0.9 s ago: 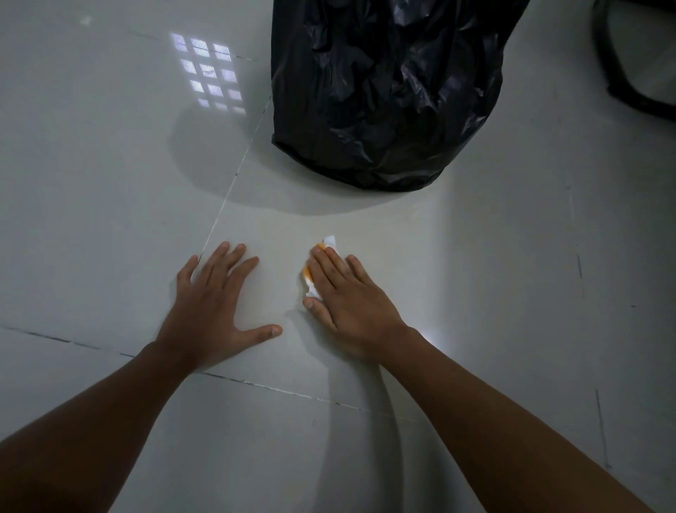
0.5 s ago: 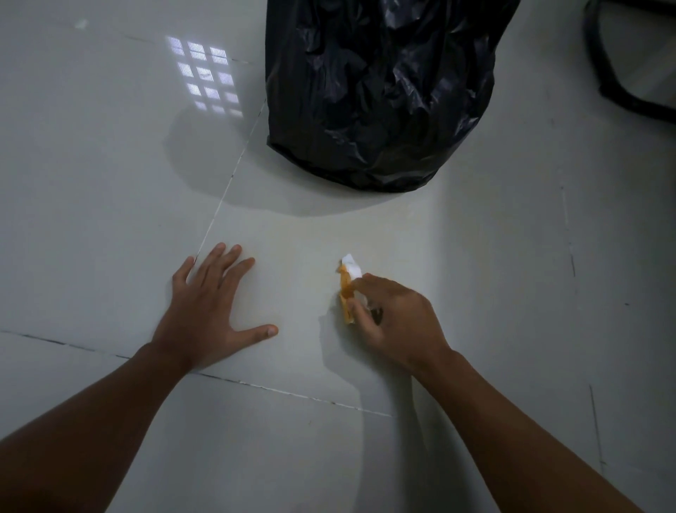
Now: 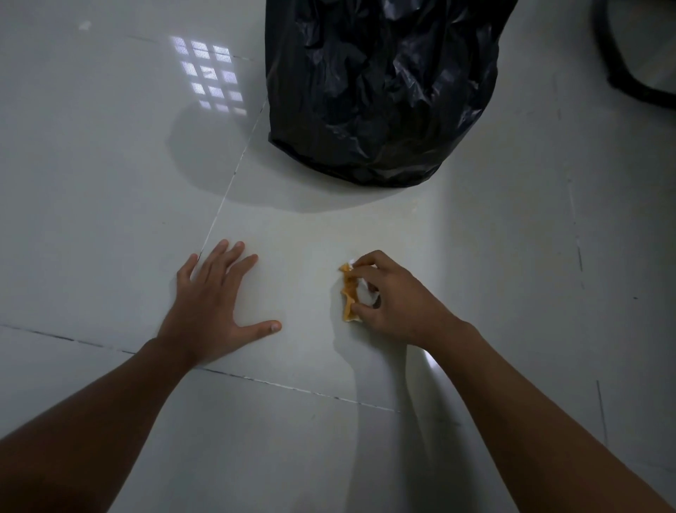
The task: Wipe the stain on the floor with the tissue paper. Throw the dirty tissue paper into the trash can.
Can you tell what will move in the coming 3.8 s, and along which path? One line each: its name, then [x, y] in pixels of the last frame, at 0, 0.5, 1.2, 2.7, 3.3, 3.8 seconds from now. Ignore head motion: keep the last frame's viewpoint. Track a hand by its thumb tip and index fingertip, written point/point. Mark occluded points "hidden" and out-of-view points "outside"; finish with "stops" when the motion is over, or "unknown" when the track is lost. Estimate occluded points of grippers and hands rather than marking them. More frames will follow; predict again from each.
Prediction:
white tissue paper with orange stain: [355, 292] [353, 310] [329, 317] [359, 250] outside outside
left hand: [276, 323]/[251, 260] [278, 321]/[251, 260] [278, 322]/[252, 260] [290, 244]/[272, 217] outside outside
right hand: [351, 302]/[347, 270] [361, 309]/[351, 302] [337, 323]/[333, 330] [364, 242]/[357, 244] outside outside

